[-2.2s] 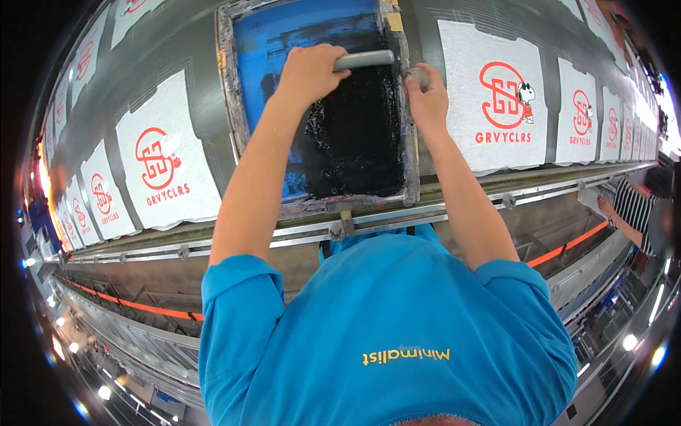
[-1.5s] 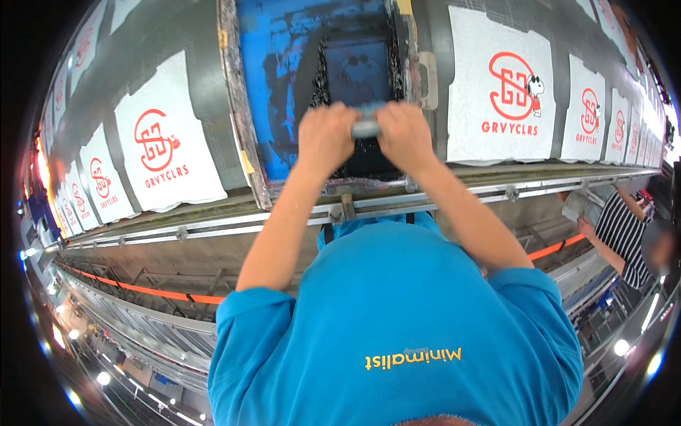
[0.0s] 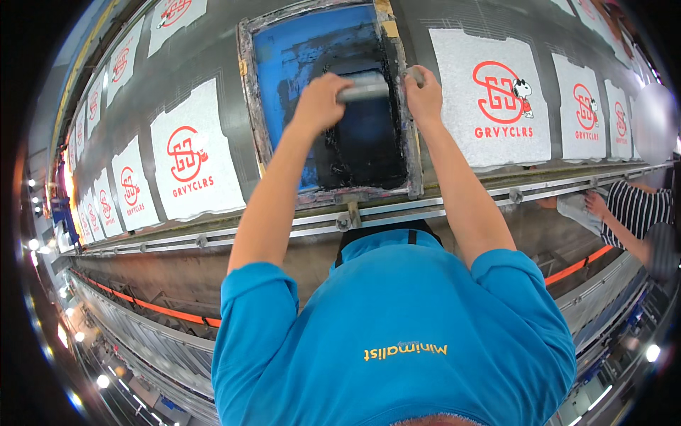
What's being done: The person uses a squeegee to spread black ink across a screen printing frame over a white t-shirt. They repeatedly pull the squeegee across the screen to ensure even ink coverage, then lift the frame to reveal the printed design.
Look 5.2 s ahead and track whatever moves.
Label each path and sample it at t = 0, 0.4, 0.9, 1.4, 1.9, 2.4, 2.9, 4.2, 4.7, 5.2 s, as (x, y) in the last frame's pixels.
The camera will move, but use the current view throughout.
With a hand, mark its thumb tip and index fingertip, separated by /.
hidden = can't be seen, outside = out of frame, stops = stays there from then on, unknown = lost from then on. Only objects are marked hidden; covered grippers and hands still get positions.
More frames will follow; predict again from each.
metal-handled squeegee: (353, 92) (353, 177) (215, 197) (191, 131) (193, 114) (199, 174) (203, 160) (192, 205) (141, 217) (120, 173)
blue screen printing frame: (328, 98) (304, 105) (188, 140) (180, 146) (167, 156) (167, 156) (167, 156) (163, 153) (125, 175) (130, 177)
left hand: (339, 103)/(350, 86) (335, 199)/(349, 173) (207, 210)/(210, 192) (186, 140)/(189, 128) (191, 120)/(193, 114) (200, 184)/(198, 177) (197, 164)/(201, 156) (191, 219)/(187, 200) (140, 227)/(137, 215) (118, 178)/(119, 169)
right hand: (409, 75)/(416, 67) (395, 60)/(403, 52) (235, 114)/(244, 103) (226, 120)/(238, 106) (194, 119)/(198, 112) (203, 179)/(201, 173) (212, 161)/(206, 155) (195, 105)/(207, 99) (136, 156)/(140, 148) (139, 160)/(144, 151)

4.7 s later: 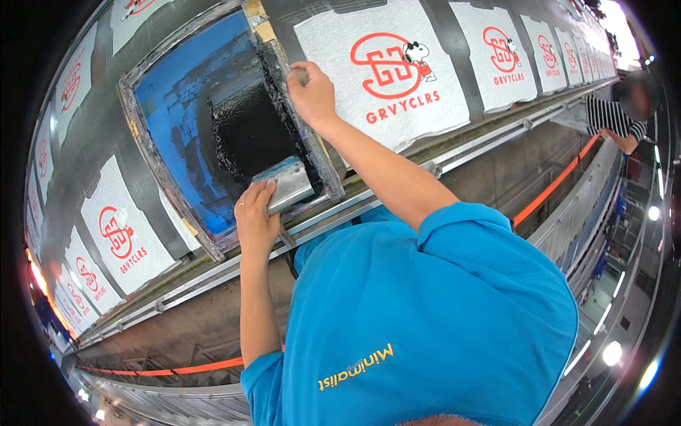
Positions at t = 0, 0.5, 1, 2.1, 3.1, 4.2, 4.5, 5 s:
metal-handled squeegee: (282, 186) (226, 115) (218, 92) (259, 175) (267, 199) (105, 226) (98, 207) (136, 271)
blue screen printing frame: (223, 126) (213, 142) (213, 148) (213, 148) (209, 138) (123, 215) (112, 223) (112, 223)
left hand: (274, 209)/(272, 185) (220, 126)/(216, 112) (219, 103)/(213, 97) (246, 180)/(252, 171) (260, 224)/(263, 198) (106, 234)/(102, 221) (104, 212)/(103, 204) (135, 277)/(132, 267)
right hand: (291, 74)/(295, 65) (277, 88)/(286, 76) (223, 97)/(228, 86) (274, 171)/(264, 164) (277, 72)/(288, 67) (128, 197)/(133, 182) (93, 207)/(93, 189) (139, 274)/(139, 272)

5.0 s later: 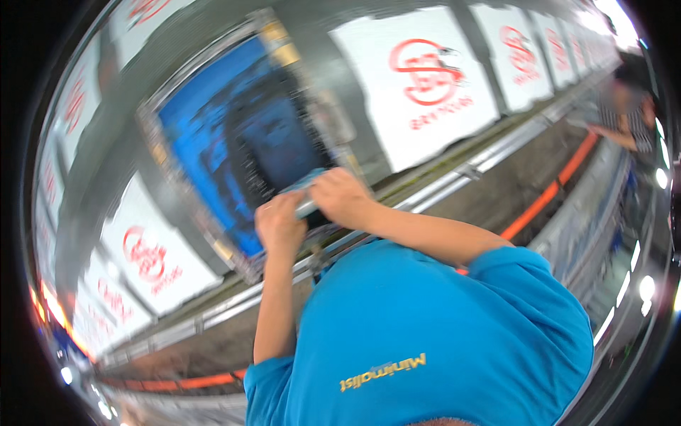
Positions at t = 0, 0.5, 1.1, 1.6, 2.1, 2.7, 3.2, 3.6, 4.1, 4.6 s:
metal-handled squeegee: (308, 200) (267, 109) (281, 146) (300, 183) (216, 271) (141, 276) (147, 239) (130, 221) (173, 274) (138, 218)
blue screen printing frame: (245, 144) (245, 144) (254, 148) (249, 147) (186, 197) (153, 236) (149, 238) (140, 253) stops
left hand: (294, 214)/(302, 195) (264, 118)/(261, 110) (283, 162)/(275, 154) (294, 207)/(298, 183) (224, 279)/(210, 271) (146, 280)/(147, 282) (148, 251)/(143, 242) (136, 223)/(132, 214) (170, 279)/(169, 270) (137, 226)/(135, 220)
right hand: (319, 201)/(319, 198) (280, 112)/(276, 100) (326, 90)/(331, 80) (322, 88)/(327, 81) (223, 135)/(230, 119) (169, 200)/(173, 184) (163, 211)/(170, 192) (127, 223)/(124, 204) (178, 274)/(175, 274) (144, 219)/(139, 214)

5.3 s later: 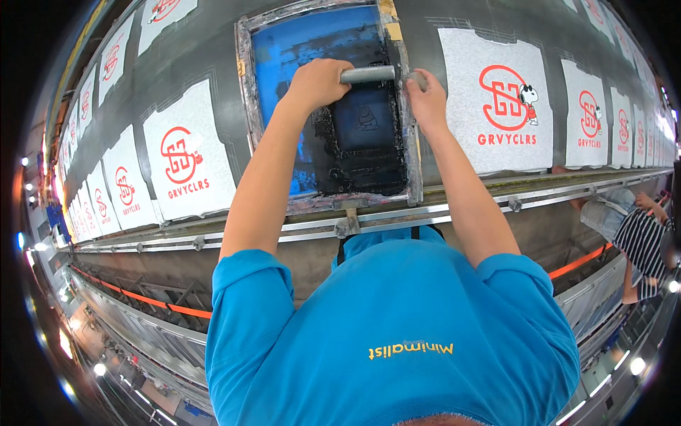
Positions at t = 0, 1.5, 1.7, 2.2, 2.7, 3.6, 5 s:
metal-handled squeegee: (359, 76) (187, 142) (194, 119) (199, 141) (186, 117) (189, 132) (130, 201)
blue screen printing frame: (327, 101) (182, 148) (183, 146) (179, 151) (179, 151) (195, 142) (140, 173)
left hand: (347, 86)/(350, 74) (183, 153)/(184, 138) (188, 129)/(191, 118) (195, 146)/(199, 138) (187, 128)/(186, 120) (185, 143)/(187, 132) (129, 209)/(128, 196)
right hand: (408, 80)/(415, 71) (224, 121)/(236, 107) (224, 120)/(239, 108) (202, 142)/(200, 139) (187, 125)/(190, 115) (232, 116)/(244, 104) (142, 161)/(148, 151)

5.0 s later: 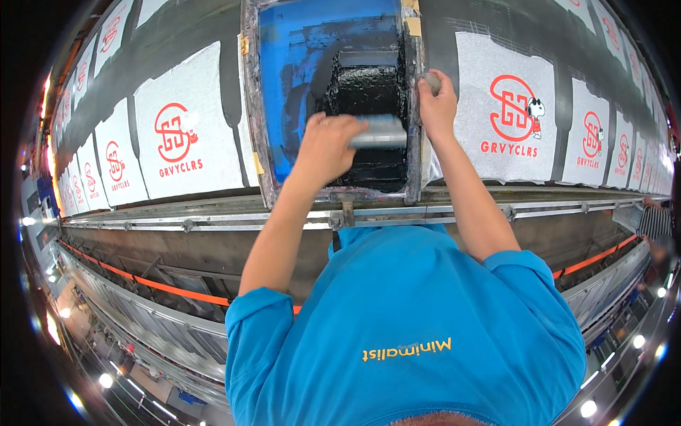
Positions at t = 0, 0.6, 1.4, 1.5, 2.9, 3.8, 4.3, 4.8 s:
metal-handled squeegee: (368, 134) (367, 58) (369, 65) (369, 77) (328, 174) (184, 123) (191, 97) (190, 161)
blue screen printing frame: (333, 96) (333, 97) (333, 97) (333, 97) (293, 97) (186, 129) stops
left hand: (349, 149)/(364, 125) (358, 65)/(359, 56) (361, 76)/(357, 68) (361, 86)/(359, 79) (311, 194)/(325, 168) (179, 135)/(181, 118) (186, 106)/(189, 99) (188, 167)/(190, 157)
right hand: (421, 81)/(431, 73) (374, 61)/(380, 51) (379, 75)/(382, 67) (380, 85)/(383, 78) (387, 59)/(393, 50) (223, 103)/(234, 93) (193, 101)/(196, 94) (196, 160)/(195, 157)

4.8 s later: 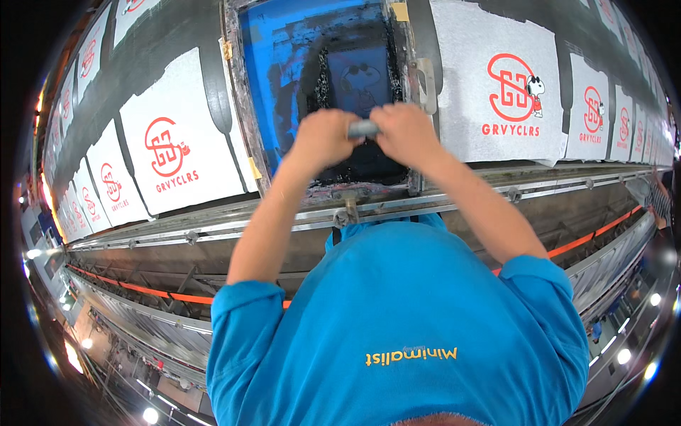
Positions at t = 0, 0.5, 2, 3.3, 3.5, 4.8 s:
metal-handled squeegee: (363, 129) (366, 108) (251, 182) (184, 139) (189, 183) (172, 124)
blue screen printing frame: (323, 91) (323, 91) (207, 125) (163, 151) (163, 151) (178, 137)
left hand: (358, 137)/(355, 124) (350, 115)/(355, 104) (247, 198)/(248, 176) (179, 146)/(183, 134) (183, 187)/(187, 175) (169, 139)/(170, 123)
right hand: (379, 127)/(380, 123) (381, 109)/(379, 103) (279, 71)/(289, 60) (188, 141)/(185, 136) (195, 183)/(190, 178) (217, 102)/(229, 92)

